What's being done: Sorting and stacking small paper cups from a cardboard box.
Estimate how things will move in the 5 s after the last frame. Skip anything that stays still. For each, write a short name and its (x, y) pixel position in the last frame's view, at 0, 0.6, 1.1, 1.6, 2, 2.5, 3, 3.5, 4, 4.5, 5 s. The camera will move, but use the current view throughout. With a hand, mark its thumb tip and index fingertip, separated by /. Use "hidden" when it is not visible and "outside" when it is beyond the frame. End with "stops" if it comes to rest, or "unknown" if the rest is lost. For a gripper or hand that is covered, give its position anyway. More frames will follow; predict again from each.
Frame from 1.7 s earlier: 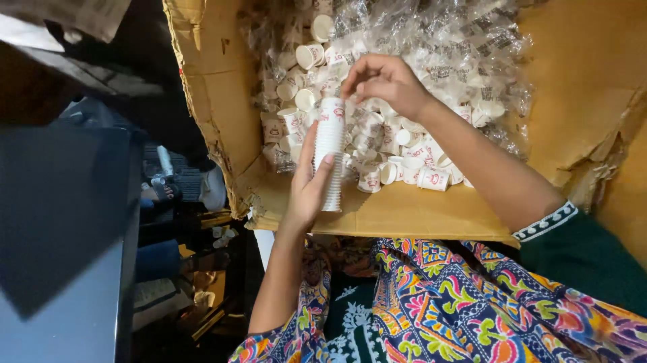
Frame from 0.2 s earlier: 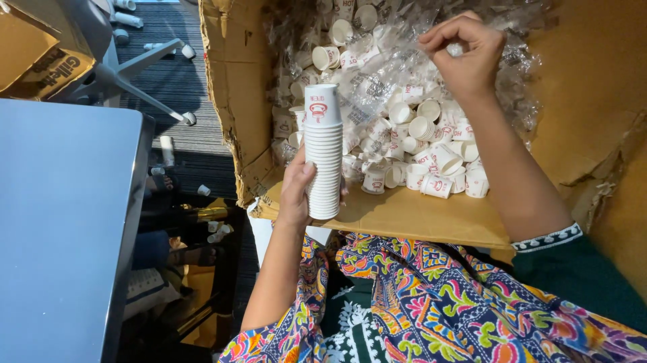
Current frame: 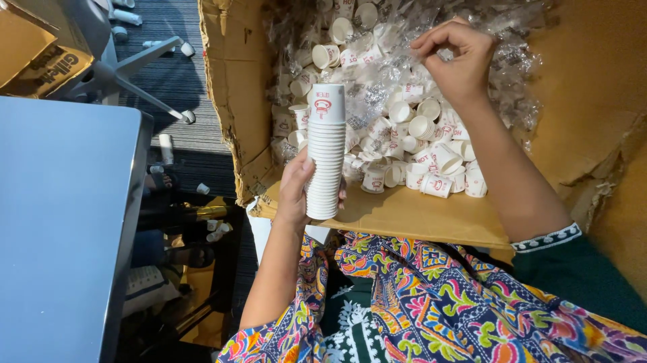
tall stack of white paper cups: (326, 151) (322, 153) (342, 158) (332, 152) (331, 151) (341, 159) (334, 160) (331, 160) (239, 158) (20, 230) (40, 209)
clear printed plastic sleeve: (382, 79) (361, 86) (366, 76) (366, 67) (366, 67) (369, 64) (363, 50) (351, 57) (387, 57) (376, 55) (367, 56)
left hand: (307, 160)/(334, 146) (306, 158)/(331, 150) (338, 163)/(350, 152) (327, 156)/(342, 152) (324, 157)/(339, 143) (328, 170)/(347, 142) (333, 165)/(338, 141) (328, 161)/(331, 142) (248, 171)/(239, 135) (67, 215)/(10, 249) (98, 188)/(27, 235)
right hand: (425, 51)/(424, 50) (359, 117)/(358, 107) (365, 97)/(365, 89) (364, 93)/(361, 97) (367, 102)/(366, 96) (367, 116)/(368, 112) (370, 97)/(365, 91) (368, 102)/(362, 93) (381, 91)/(379, 82) (399, 42)/(396, 37) (376, 39)/(374, 34)

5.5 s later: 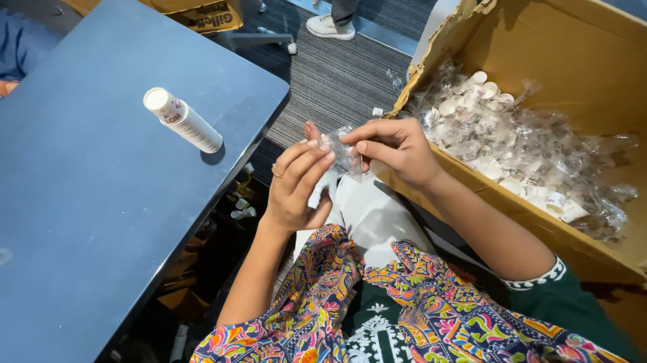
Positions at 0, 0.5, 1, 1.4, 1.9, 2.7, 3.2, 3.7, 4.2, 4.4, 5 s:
tall stack of white paper cups: (184, 120) (184, 120) (184, 120) (184, 120) (184, 120) (224, 175) (236, 192) (426, 151) (588, 42) (583, 62) (573, 72)
clear printed plastic sleeve: (344, 156) (344, 205) (191, 105) (141, 69) (149, 67) (233, 175) (236, 189) (402, 152) (557, 46) (552, 65) (535, 79)
left hand: (325, 186)/(331, 158) (275, 170)/(277, 168) (161, 139)/(177, 140) (129, 115)/(146, 128) (157, 117)/(172, 124) (232, 144)/(232, 150) (302, 143)/(298, 146) (395, 178)/(413, 129) (556, 78)/(544, 13) (565, 91)/(565, 26) (530, 98)/(549, 50)
right hand: (360, 146)/(348, 140) (318, 156)/(321, 161) (196, 92)/(185, 100) (152, 82)/(169, 88) (188, 94)/(189, 102) (250, 127)/(247, 134) (317, 144)/(296, 145) (429, 86)/(425, 95) (594, 24)/(589, 26) (566, 47)/(568, 42) (523, 96)/(538, 86)

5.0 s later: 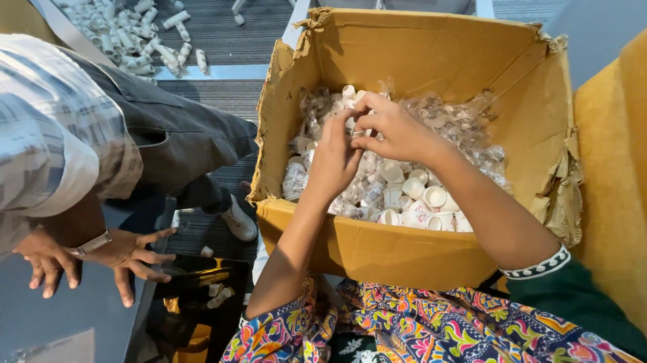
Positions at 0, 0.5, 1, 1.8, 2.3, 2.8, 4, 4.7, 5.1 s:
tall stack of white paper cups: (356, 133) (352, 130) (356, 132) (300, 102) (63, 291) (41, 292) (56, 265) stops
clear printed plastic sleeve: (356, 131) (352, 128) (356, 131) (300, 102) (62, 292) (40, 293) (56, 265) stops
left hand: (361, 146)/(350, 111) (362, 147)/(337, 114) (349, 134)/(350, 109) (320, 123)/(312, 109) (114, 251)/(60, 291) (74, 283)/(14, 306) (326, 198)/(316, 171) (311, 187)/(305, 178) (324, 199)/(308, 181)
right hand: (356, 146)/(363, 135) (355, 142)/(360, 122) (357, 140)/(360, 121) (338, 162)/(345, 111) (342, 200)/(340, 201) (328, 237)/(318, 229) (348, 134)/(366, 117) (326, 188)/(319, 169) (331, 129)/(329, 121)

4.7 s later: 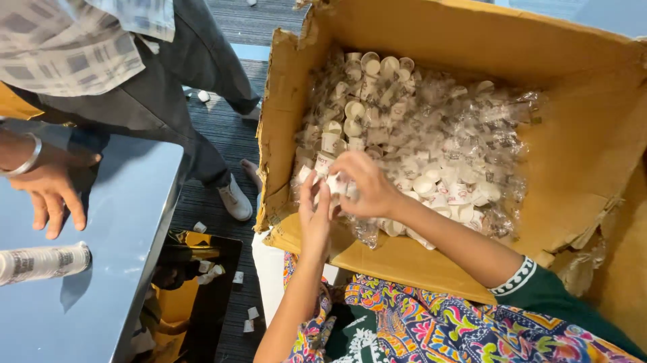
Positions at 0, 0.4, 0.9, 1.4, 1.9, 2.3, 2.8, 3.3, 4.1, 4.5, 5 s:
stack of white paper cups: (335, 185) (333, 187) (330, 185) (332, 183) (318, 181) (315, 187) (335, 188) (339, 188) (334, 194) (340, 177) (333, 191)
left hand: (323, 186)/(316, 172) (336, 199)/(320, 175) (329, 195)/(306, 173) (332, 192)/(307, 169) (314, 190)/(308, 177) (313, 186)/(307, 182) (337, 187)/(332, 175) (337, 188)/(330, 180) (337, 188)/(332, 181) (327, 182)/(327, 170) (325, 178)/(335, 174)
right hand: (340, 192)/(336, 172) (349, 115)/(346, 105) (345, 150)/(357, 144) (355, 181)/(354, 177) (342, 161)/(337, 151) (373, 171)/(366, 168) (363, 188)/(350, 164) (375, 136)/(371, 132) (352, 173)/(351, 142) (346, 170)/(352, 146) (347, 146)/(330, 151)

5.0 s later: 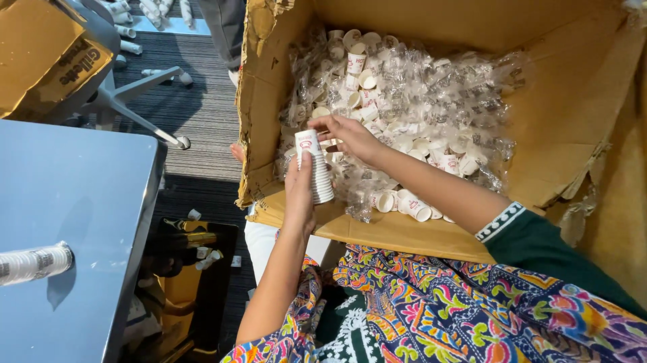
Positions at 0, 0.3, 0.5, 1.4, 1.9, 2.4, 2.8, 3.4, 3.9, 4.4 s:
stack of white paper cups: (315, 166) (306, 166) (307, 169) (320, 174) (312, 170) (319, 176) (314, 175) (317, 178) (308, 180) (311, 176)
left hand: (306, 153)/(317, 149) (295, 154)/(306, 151) (295, 155)/(307, 151) (316, 162)/(318, 148) (304, 159)/(308, 149) (316, 166)/(319, 157) (311, 166)/(309, 154) (316, 169)/(312, 156) (303, 174)/(292, 155) (305, 171)/(296, 154)
right hand: (328, 120)/(312, 126) (346, 158)/(335, 143) (354, 161)/(341, 146) (322, 135)/(299, 149) (326, 156)/(326, 158) (331, 103)/(333, 101) (320, 142)/(315, 140) (321, 144)/(323, 137) (310, 123)/(309, 120) (323, 134)/(314, 114)

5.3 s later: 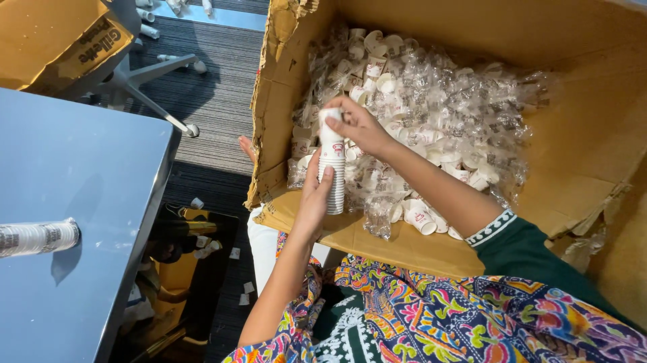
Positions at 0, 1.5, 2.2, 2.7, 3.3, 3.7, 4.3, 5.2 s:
stack of white paper cups: (333, 169) (343, 175) (338, 170) (341, 168) (347, 170) (352, 176) (359, 181) (344, 167)
clear printed plastic sleeve: hidden hidden (383, 132) (393, 86) (388, 114) (383, 116) (376, 122) (351, 123)
left hand: (330, 167)/(326, 147) (344, 172)/(321, 141) (337, 164)/(322, 138) (341, 163)/(326, 133) (347, 169)/(335, 133) (355, 173)/(345, 136) (365, 181)/(354, 144) (346, 165)/(332, 142)
right hand: (328, 119)/(322, 115) (352, 147)/(348, 143) (384, 137)/(384, 131) (412, 95)/(405, 92) (415, 90)/(410, 83) (411, 95)/(400, 90) (405, 103)/(392, 103) (365, 138)/(370, 127)

